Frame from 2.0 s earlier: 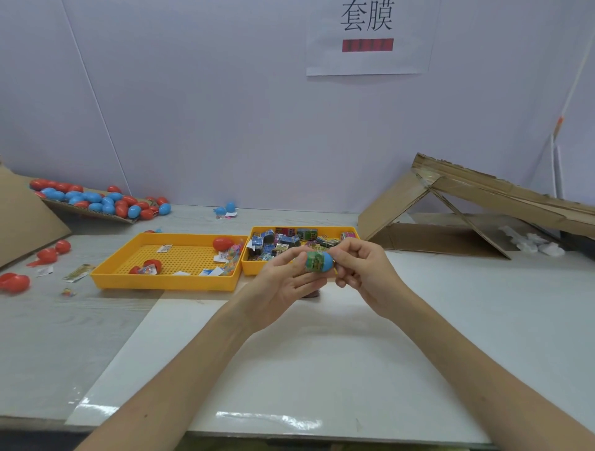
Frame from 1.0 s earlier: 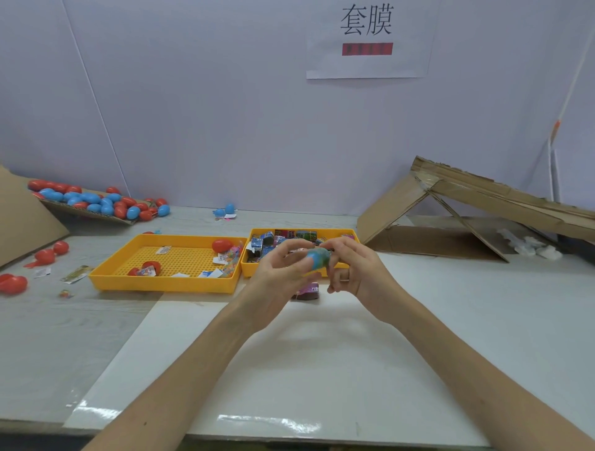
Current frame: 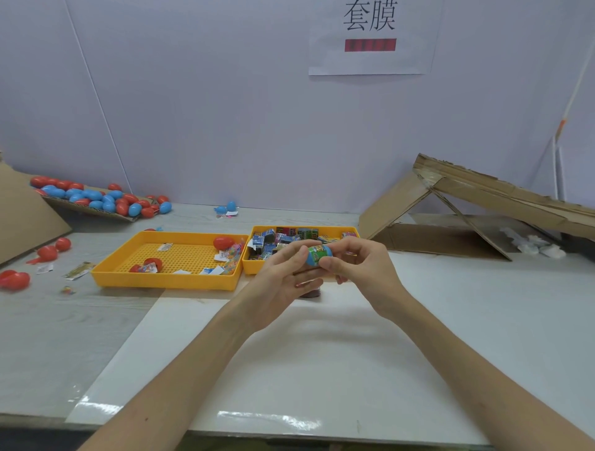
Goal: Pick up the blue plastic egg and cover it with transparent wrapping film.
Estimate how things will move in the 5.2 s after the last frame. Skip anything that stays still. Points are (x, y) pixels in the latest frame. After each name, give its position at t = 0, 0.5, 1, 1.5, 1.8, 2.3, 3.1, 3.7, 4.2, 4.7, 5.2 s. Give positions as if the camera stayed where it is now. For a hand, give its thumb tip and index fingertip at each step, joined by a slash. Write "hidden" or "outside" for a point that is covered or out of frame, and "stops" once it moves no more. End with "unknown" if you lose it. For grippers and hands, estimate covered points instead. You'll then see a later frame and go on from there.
left hand: (309, 246)/(324, 243) (309, 251)/(315, 236) (314, 253)/(320, 237) (318, 262)/(324, 244) (320, 265)/(325, 245) (318, 260)/(324, 241) (302, 246)/(312, 247) (314, 258)/(318, 244) (313, 257)/(321, 239) (312, 264)/(324, 246) (311, 260)/(319, 237)
right hand: (321, 260)/(322, 252) (326, 252)/(327, 246) (327, 256)/(329, 256) (336, 257)/(336, 260) (337, 258)/(337, 261) (334, 253)/(334, 255) (321, 257)/(328, 245) (325, 254)/(327, 244) (329, 254)/(330, 250) (323, 261)/(328, 250) (323, 260)/(331, 246)

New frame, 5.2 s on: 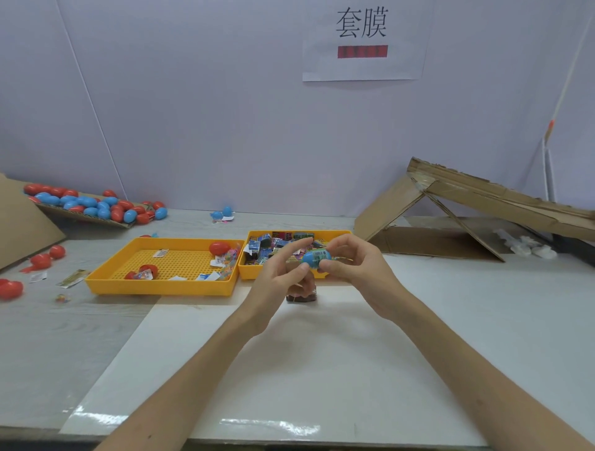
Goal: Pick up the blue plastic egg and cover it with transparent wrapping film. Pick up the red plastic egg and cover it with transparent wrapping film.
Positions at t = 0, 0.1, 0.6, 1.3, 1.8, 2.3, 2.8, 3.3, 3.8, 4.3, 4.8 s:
blue plastic egg with green printed sleeve: (316, 259) (324, 248) (416, 149) outside stops
red plastic egg: (219, 248) (219, 248) (219, 248) (219, 248) (219, 248) (219, 248) (218, 247) (217, 246) (296, 243) (305, 262) (302, 259)
pink printed film sleeve: (305, 292) (305, 292) (303, 290) (311, 291) (311, 294) (327, 281) (333, 275) (332, 276) (329, 269) (323, 265) (324, 268)
left hand: (307, 264)/(314, 241) (298, 258)/(307, 243) (309, 295)/(313, 279) (304, 301)/(312, 272) (305, 302)/(312, 277) (304, 303)/(311, 278) (241, 249)/(248, 242) (220, 252)/(209, 242) (310, 238)/(307, 244) (330, 271)/(318, 262) (322, 258)/(318, 258)
right hand: (319, 264)/(326, 250) (328, 255)/(331, 239) (414, 148)/(397, 161) (319, 296)/(308, 282) (322, 296)/(317, 295) (335, 289)/(336, 289) (339, 280)/(343, 278) (336, 274)/(336, 274) (336, 265)/(336, 266) stops

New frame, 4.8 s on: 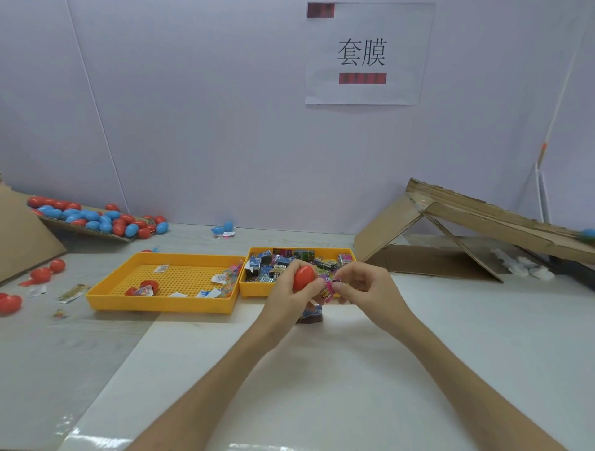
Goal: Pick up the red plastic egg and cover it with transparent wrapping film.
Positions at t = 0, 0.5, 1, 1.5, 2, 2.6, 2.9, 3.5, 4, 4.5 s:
red plastic egg: (304, 278) (310, 282) (309, 288) (300, 281) (304, 285) (302, 278) (313, 280) (319, 278) (320, 275) (324, 275)
pink printed film sleeve: (325, 287) (333, 285) (333, 288) (325, 276) (325, 281) (333, 277) (337, 272) (334, 272) (337, 271) (341, 269)
left hand: (323, 277)/(319, 277) (312, 273)/(328, 275) (330, 287)/(331, 290) (325, 278)/(321, 280) (327, 285)/(324, 284) (322, 273)/(323, 271) (315, 273)/(332, 264) (331, 290)/(321, 267) (316, 272)/(317, 257) (324, 280)/(323, 260)
right hand: (333, 284)/(335, 283) (335, 279)/(338, 269) (334, 275)/(333, 277) (328, 283)/(334, 285) (331, 281)/(336, 280) (337, 274)/(341, 274) (341, 268)/(344, 270) (340, 272)/(337, 269) (345, 277)/(336, 270) (350, 274)/(339, 268)

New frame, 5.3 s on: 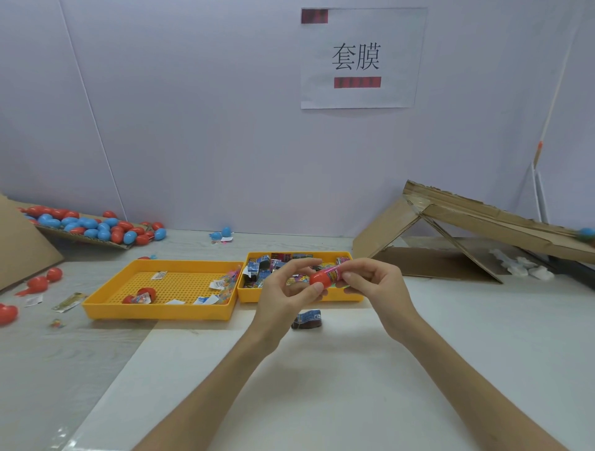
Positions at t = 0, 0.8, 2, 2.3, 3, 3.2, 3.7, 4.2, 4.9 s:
red plastic egg: (321, 280) (318, 285) (312, 290) (312, 289) (312, 286) (313, 286) (318, 290) (321, 290) (325, 288)
pink printed film sleeve: (334, 274) (334, 278) (321, 284) (319, 283) (322, 284) (322, 284) (322, 286) (326, 288) (329, 283)
left hand: (323, 283)/(322, 260) (327, 290)/(329, 269) (319, 293)/(325, 275) (316, 287)/(320, 275) (319, 284)/(318, 274) (321, 284)/(320, 276) (316, 285)/(319, 278) (316, 284)/(318, 276) (325, 283)/(321, 268)
right hand: (344, 275)/(337, 270) (329, 285)/(328, 280) (324, 296)/(324, 294) (323, 291)/(323, 290) (325, 287)/(324, 285) (325, 289)/(324, 286) (321, 293)/(321, 283) (319, 297)/(319, 275) (318, 300)/(317, 270)

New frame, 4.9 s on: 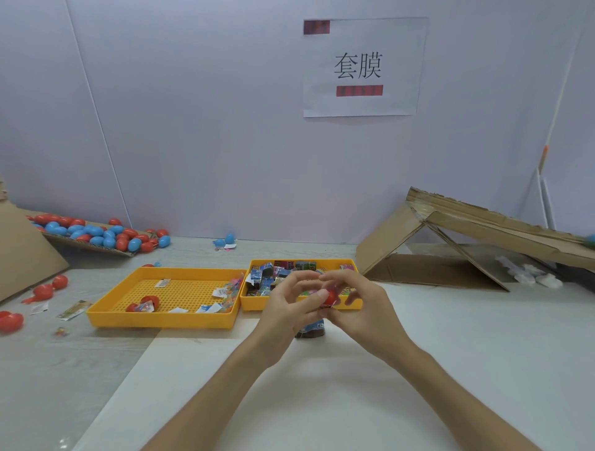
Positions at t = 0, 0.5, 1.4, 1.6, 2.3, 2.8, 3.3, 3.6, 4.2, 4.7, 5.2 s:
pink printed film sleeve: (332, 292) (320, 297) (324, 290) (325, 288) (330, 291) (324, 285) (329, 292) (331, 291) (329, 295) (330, 295) (327, 290)
left hand: (328, 292)/(324, 277) (318, 293)/(325, 274) (322, 288)/(324, 276) (323, 287)/(326, 275) (326, 290)/(333, 275) (318, 281)/(331, 270) (326, 289)/(329, 269) (330, 292)/(330, 272) (334, 309)/(331, 276) (335, 312)/(331, 279) (326, 295)/(331, 273)
right hand: (321, 309)/(320, 279) (318, 308)/(314, 288) (327, 304)/(320, 281) (328, 285)/(326, 272) (332, 280)/(330, 282) (333, 291)/(328, 274) (337, 282)/(329, 279) (337, 282)/(330, 282) (332, 286)/(329, 284) (337, 282)/(330, 287) (337, 283)/(328, 281)

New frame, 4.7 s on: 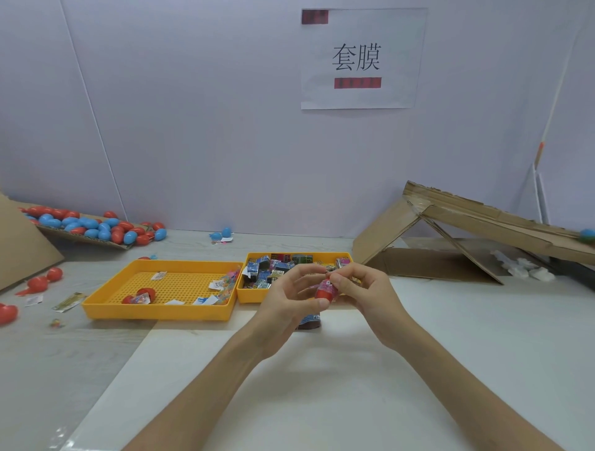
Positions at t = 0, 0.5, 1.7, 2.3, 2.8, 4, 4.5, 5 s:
red plastic egg: (326, 291) (324, 283) (322, 277) (324, 279) (320, 275) (324, 286) (326, 285) (318, 278)
pink printed film sleeve: (326, 287) (324, 282) (323, 277) (327, 278) (321, 274) (327, 283) (329, 282) (320, 277)
left hand: (331, 304)/(328, 271) (322, 287)/(327, 265) (313, 271)/(326, 259) (319, 272)/(333, 262) (316, 273)/(327, 256) (332, 292)/(329, 267) (329, 292)/(325, 268) (310, 272)/(323, 266)
right hand: (333, 275)/(326, 279) (333, 275)/(324, 273) (330, 284)/(334, 277) (336, 270)/(331, 279) (330, 278)/(332, 275) (338, 285)/(339, 287) (338, 283)/(339, 285) (327, 282)/(331, 273)

